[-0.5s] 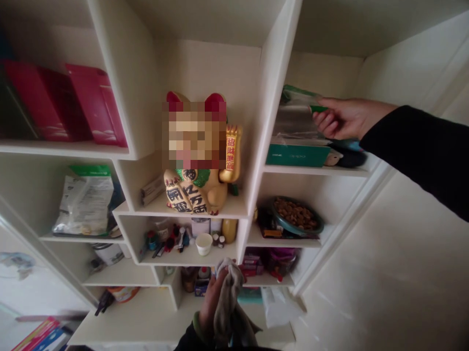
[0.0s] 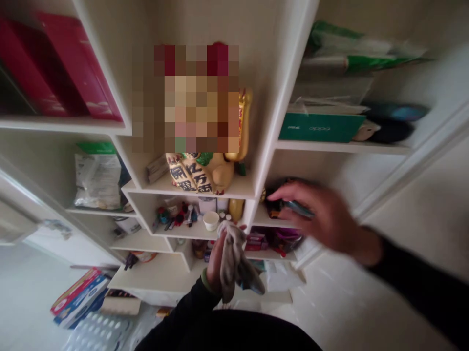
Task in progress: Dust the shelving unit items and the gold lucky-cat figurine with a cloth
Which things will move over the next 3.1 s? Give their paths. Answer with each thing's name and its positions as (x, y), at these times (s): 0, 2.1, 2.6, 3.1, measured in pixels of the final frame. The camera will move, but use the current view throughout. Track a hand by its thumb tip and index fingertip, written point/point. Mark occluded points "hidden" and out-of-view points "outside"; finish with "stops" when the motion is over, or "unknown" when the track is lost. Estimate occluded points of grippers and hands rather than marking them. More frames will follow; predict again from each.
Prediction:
grey dusting cloth: (234, 258) hidden hidden (276, 272)
long green box: (243, 166) hidden (257, 110) (255, 102)

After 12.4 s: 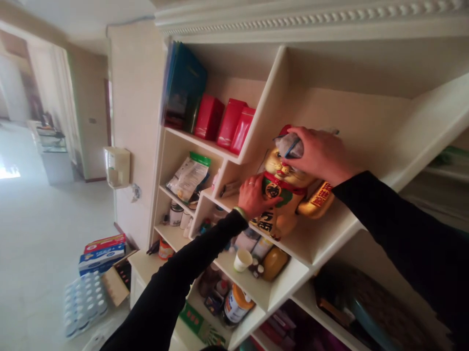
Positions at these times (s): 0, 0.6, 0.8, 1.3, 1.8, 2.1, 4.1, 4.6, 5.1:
grey dusting cloth: (290, 145) (286, 141) (282, 142) (375, 136) (346, 138) (349, 140) hidden hidden hidden
left hand: (282, 199)/(266, 174) (283, 199)/(265, 174) (283, 198)/(265, 174) (284, 195)/(263, 167) (290, 184)/(273, 141) (296, 187)/(278, 144) (299, 187)/(278, 147) stops
right hand: (280, 156)/(287, 131) (287, 151)/(277, 136) (289, 151)/(281, 134) (359, 140)/(387, 117) (334, 141)/(350, 126) (341, 139)/(357, 125) unknown

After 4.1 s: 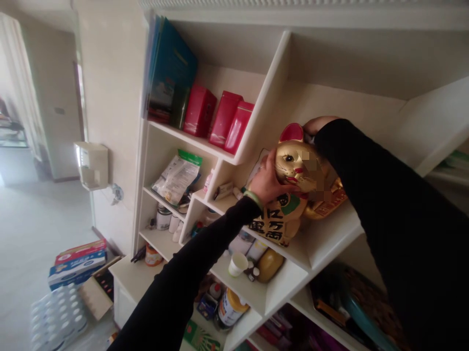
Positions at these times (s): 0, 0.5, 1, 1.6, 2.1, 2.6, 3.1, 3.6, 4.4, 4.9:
grey dusting cloth: hidden hidden hidden (300, 130) (300, 122) (316, 119) (306, 127) (296, 134) (315, 149) (316, 150)
left hand: (299, 189)/(276, 147) (299, 190)/(276, 147) (300, 190)/(275, 147) (300, 189)/(270, 146) (302, 189)/(265, 147) (301, 189)/(269, 148) stops

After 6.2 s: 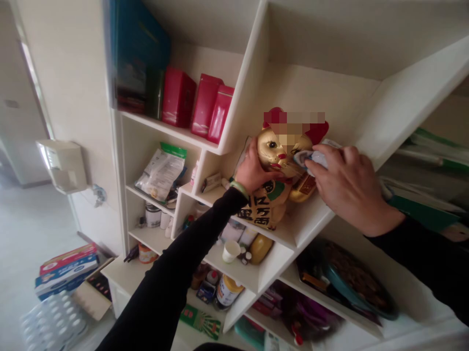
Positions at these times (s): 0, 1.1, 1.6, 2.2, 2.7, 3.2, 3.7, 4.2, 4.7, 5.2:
grey dusting cloth: (315, 158) (333, 141) (309, 142) (293, 178) (300, 199) (300, 181) (308, 164) (315, 191) (297, 159) (296, 156)
right hand: (315, 170)/(307, 165) (328, 154)/(316, 140) (304, 158)/(301, 132) (287, 185)/(289, 165) (300, 195)/(309, 178) (290, 185)/(300, 170) (300, 172)/(302, 153) (309, 192)/(312, 171) (285, 173)/(273, 167) (285, 173)/(277, 169)

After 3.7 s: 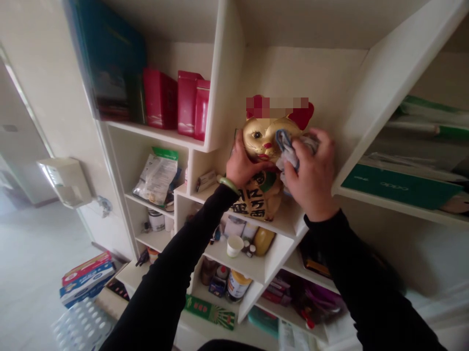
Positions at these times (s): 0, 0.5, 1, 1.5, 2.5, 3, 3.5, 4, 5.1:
grey dusting cloth: (295, 151) (301, 179) (282, 147) (281, 145) (287, 136) (334, 169) (274, 210) (226, 160) (257, 139)
left hand: (272, 166)/(242, 127) (272, 166)/(242, 127) (271, 163)/(242, 129) (271, 161)/(243, 129) (273, 166)/(242, 128) (271, 166)/(241, 128) (262, 166)/(232, 138) (220, 172)/(217, 142) (240, 147)/(260, 133)
right hand: (288, 161)/(287, 141) (296, 180)/(295, 159) (272, 163)/(260, 159) (272, 163)/(264, 160) (289, 151)/(277, 148) (334, 176)/(318, 154) (285, 200)/(287, 192) (283, 193)/(286, 165) (280, 136)/(272, 120)

